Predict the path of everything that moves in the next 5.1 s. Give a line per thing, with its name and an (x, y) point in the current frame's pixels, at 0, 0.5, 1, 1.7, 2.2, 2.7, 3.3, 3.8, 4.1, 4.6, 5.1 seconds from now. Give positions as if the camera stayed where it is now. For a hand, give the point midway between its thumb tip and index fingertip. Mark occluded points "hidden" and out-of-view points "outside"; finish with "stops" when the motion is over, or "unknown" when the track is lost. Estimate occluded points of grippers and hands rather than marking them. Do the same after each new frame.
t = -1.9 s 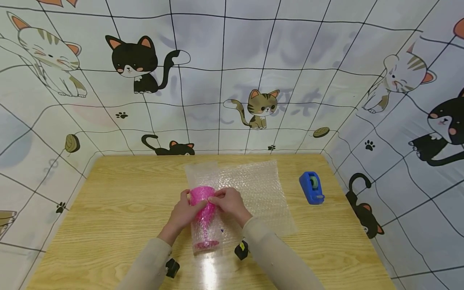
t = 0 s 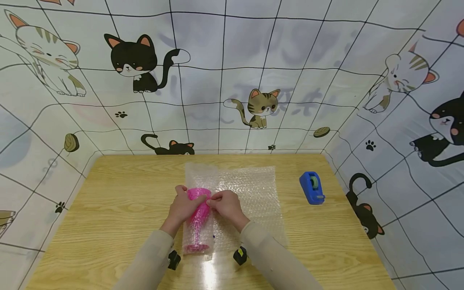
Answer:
pink plastic goblet: (198, 219) (198, 219) (198, 219) (199, 218) (200, 218) (202, 218) (204, 218) stops

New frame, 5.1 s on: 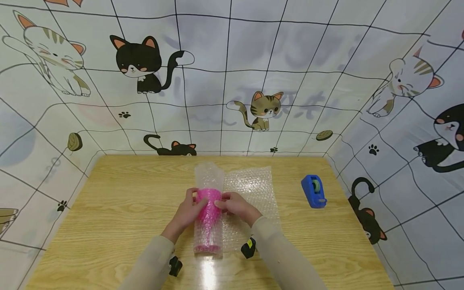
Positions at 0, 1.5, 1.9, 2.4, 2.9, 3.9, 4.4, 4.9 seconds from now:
clear bubble wrap sheet: (236, 208) (235, 208) (235, 207) (234, 207) (234, 207) (235, 206) (236, 205) (228, 214)

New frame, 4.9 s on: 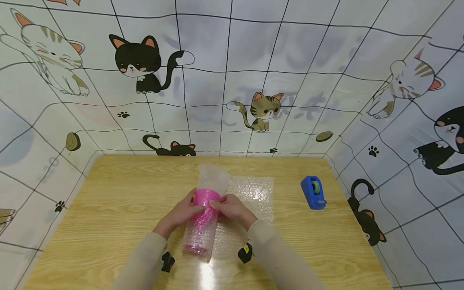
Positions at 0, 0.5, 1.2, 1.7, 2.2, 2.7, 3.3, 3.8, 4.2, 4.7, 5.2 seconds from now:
pink plastic goblet: (202, 221) (203, 221) (205, 221) (206, 221) (208, 220) (209, 221) (209, 220) (210, 220) (210, 220) stops
left hand: (203, 197) (204, 199) (206, 200) (207, 199) (210, 199) (209, 196) (207, 198) (208, 198) (210, 198) (211, 198) (214, 198)

